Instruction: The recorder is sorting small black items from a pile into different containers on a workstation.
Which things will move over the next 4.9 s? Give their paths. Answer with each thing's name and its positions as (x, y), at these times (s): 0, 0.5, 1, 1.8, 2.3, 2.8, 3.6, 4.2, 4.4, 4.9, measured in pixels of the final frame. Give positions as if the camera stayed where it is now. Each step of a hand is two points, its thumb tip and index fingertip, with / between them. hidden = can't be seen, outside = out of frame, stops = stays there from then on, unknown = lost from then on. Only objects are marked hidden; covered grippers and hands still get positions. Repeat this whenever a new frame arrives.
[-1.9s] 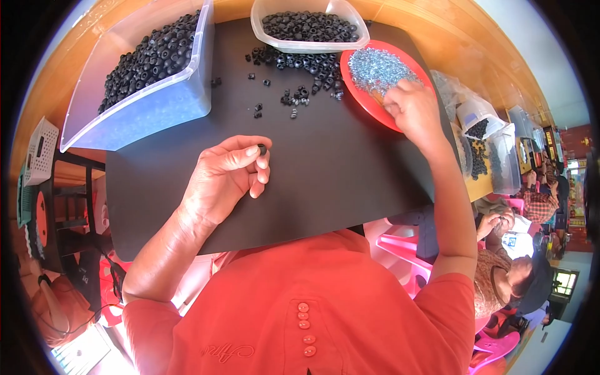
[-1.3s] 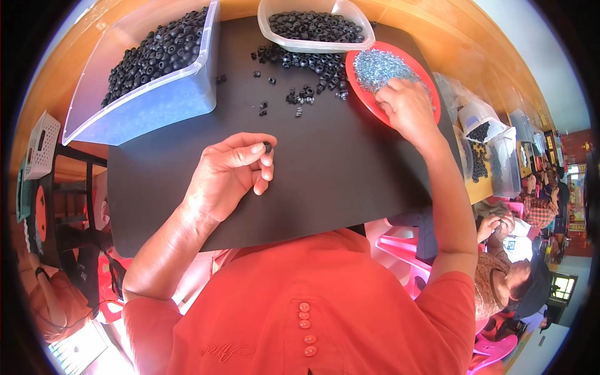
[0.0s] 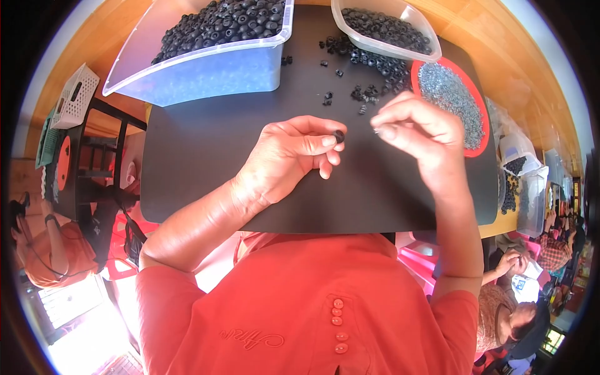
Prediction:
black round plastic cap: (338, 137) (333, 132) (336, 132) (306, 100) (312, 106) (321, 114) (325, 117) (321, 119) (320, 107) (352, 98)
small metal spring: (377, 130) (334, 126) (338, 127) hidden hidden hidden hidden hidden hidden hidden
small black plastic insert: (327, 102) (327, 102) (327, 102) (327, 102) (326, 106) (324, 110) (327, 113) (324, 115) (323, 101) hidden
left hand: (331, 135)/(340, 131) (326, 131)/(335, 126) (326, 128)/(335, 125) (296, 98)/(305, 96) (304, 105)/(316, 100) (311, 113)/(320, 108) (314, 115)/(321, 109) (315, 120)/(319, 104) (310, 110)/(310, 92) (338, 93)/(335, 76)
right hand: (386, 130)/(382, 124) (340, 128)/(340, 125) (347, 128)/(344, 120) (353, 95)/(348, 90) (342, 97)/(342, 90) (333, 111)/(333, 106) (333, 114)/(330, 109) (331, 118)/(328, 110) (333, 119)/(328, 99) (357, 108)/(363, 80)

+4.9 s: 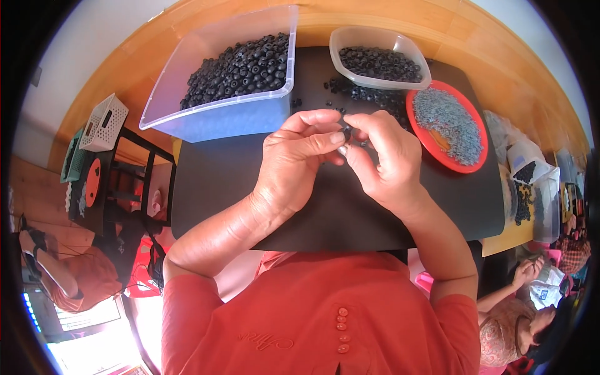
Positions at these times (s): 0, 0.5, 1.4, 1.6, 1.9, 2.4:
black round plastic cap: (346, 134) (357, 130) (352, 135) (355, 136) (356, 139) (357, 142)
left hand: (334, 131)/(332, 116) (345, 126)/(354, 127) (342, 132)/(350, 134) (342, 133)/(350, 134) (343, 134)/(351, 138) (341, 157)/(353, 155)
right hand: (352, 142)/(351, 119) (369, 134)/(365, 115) (357, 142)/(357, 126) (356, 144)/(357, 125) (358, 144)/(360, 129) (354, 146)/(362, 136)

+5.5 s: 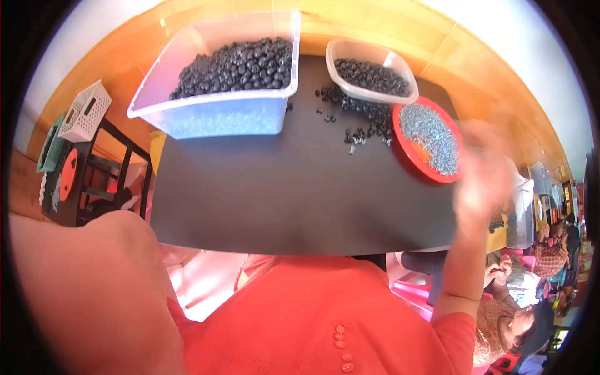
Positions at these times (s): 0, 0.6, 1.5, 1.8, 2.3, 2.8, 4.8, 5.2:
left hand: (98, 316)/(54, 269) (324, 171)/(329, 153) (337, 185)/(342, 181) (339, 185)/(344, 182) (338, 186)/(343, 183) (336, 186)/(342, 183) (342, 171)/(351, 168) (337, 170)/(345, 166)
right hand: (476, 168)/(484, 162) (397, 132)/(393, 129) (399, 139)/(394, 131) (405, 140)/(400, 133) (410, 144)/(410, 132) (403, 140)/(403, 133) outside/(503, 372) (453, 163)/(452, 161)

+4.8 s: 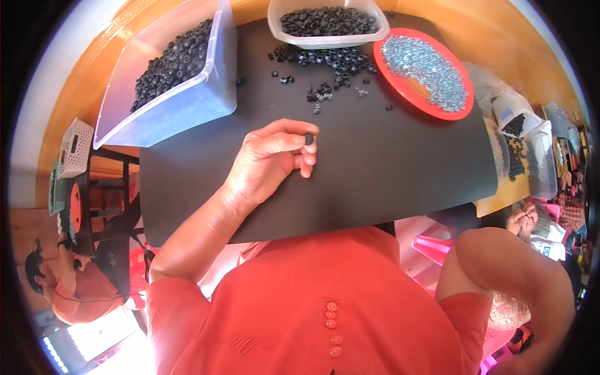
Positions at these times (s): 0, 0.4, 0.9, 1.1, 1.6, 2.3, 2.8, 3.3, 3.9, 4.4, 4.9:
black round plastic cap: (308, 140) (300, 140) (302, 145) (301, 143) (293, 136) (295, 136) (290, 123) (286, 123) (295, 124) stops
small metal spring: hidden hidden hidden hidden hidden hidden (305, 111) (285, 129) (300, 121) (295, 122) (295, 124)
left hand: (300, 138)/(314, 132) (292, 138)/(304, 131) (294, 137)/(305, 134) (294, 131)/(306, 133) (284, 116)/(300, 132) (287, 115)/(295, 134) (279, 112)/(291, 117) (271, 108)/(287, 120) (282, 115)/(290, 124) (284, 118)/(287, 129) (284, 117)/(296, 123)

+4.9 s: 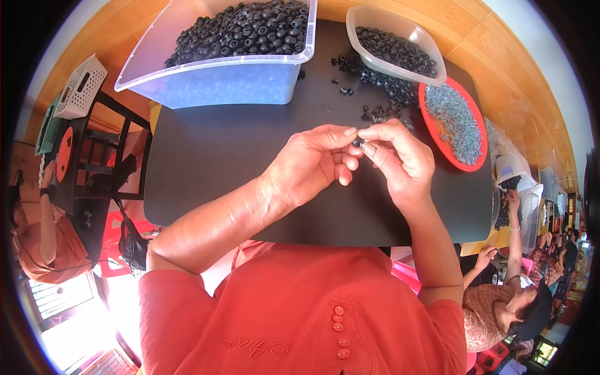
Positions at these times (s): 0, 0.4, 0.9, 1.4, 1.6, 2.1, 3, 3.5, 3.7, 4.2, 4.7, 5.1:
left hand: (348, 129)/(355, 137) (351, 133)/(358, 143) (353, 137)/(361, 145) (349, 133)/(356, 142) (348, 130)/(354, 139) (350, 130)/(358, 142) (353, 144)/(353, 134) (351, 150)/(364, 140) (350, 150)/(366, 137) (351, 147)/(362, 136) (339, 124)/(351, 127) (341, 127)/(355, 130)
right hand: (367, 146)/(365, 134) (368, 146)/(367, 132) (366, 153)/(368, 144) (365, 147)/(366, 143) (363, 146)/(365, 141) (365, 141)/(366, 137) (364, 143)/(353, 143) (371, 139)/(355, 144) (372, 138)/(354, 144) (368, 140)/(356, 149) (367, 142)/(364, 142) (365, 143)/(368, 141)

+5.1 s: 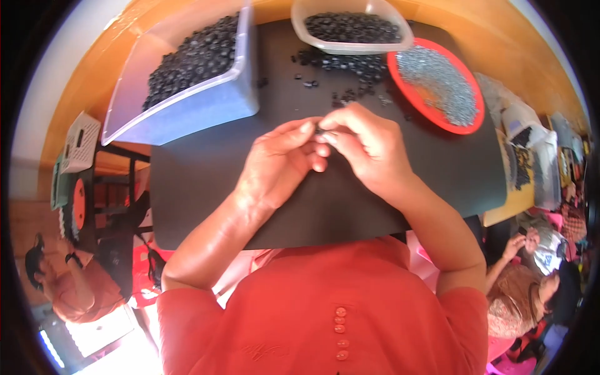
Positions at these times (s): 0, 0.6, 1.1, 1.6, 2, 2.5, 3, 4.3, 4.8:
black round plastic cap: (317, 129) (327, 136) (324, 130) (323, 123) (324, 127) (324, 125) (323, 127) (332, 71) (335, 78)
small black plastic insert: (408, 118) (409, 117) (378, 117) (325, 120) (325, 120) (325, 120) (321, 125) hidden hidden
left hand: (304, 123)/(322, 122) (316, 132)/(327, 131) (314, 128)/(329, 125) (308, 122)/(322, 120) (310, 123)/(326, 121) (309, 122)/(324, 119) (311, 124)/(321, 123) (315, 72)/(328, 69) (319, 77)/(331, 72)
right hand: (331, 133)/(332, 130) (414, 124)/(414, 118) (378, 127)/(377, 120) (332, 121)/(328, 112) (338, 117)/(329, 110) (335, 119)/(336, 114) (331, 121)/(331, 119) (329, 90)/(331, 64) (338, 87)/(336, 62)

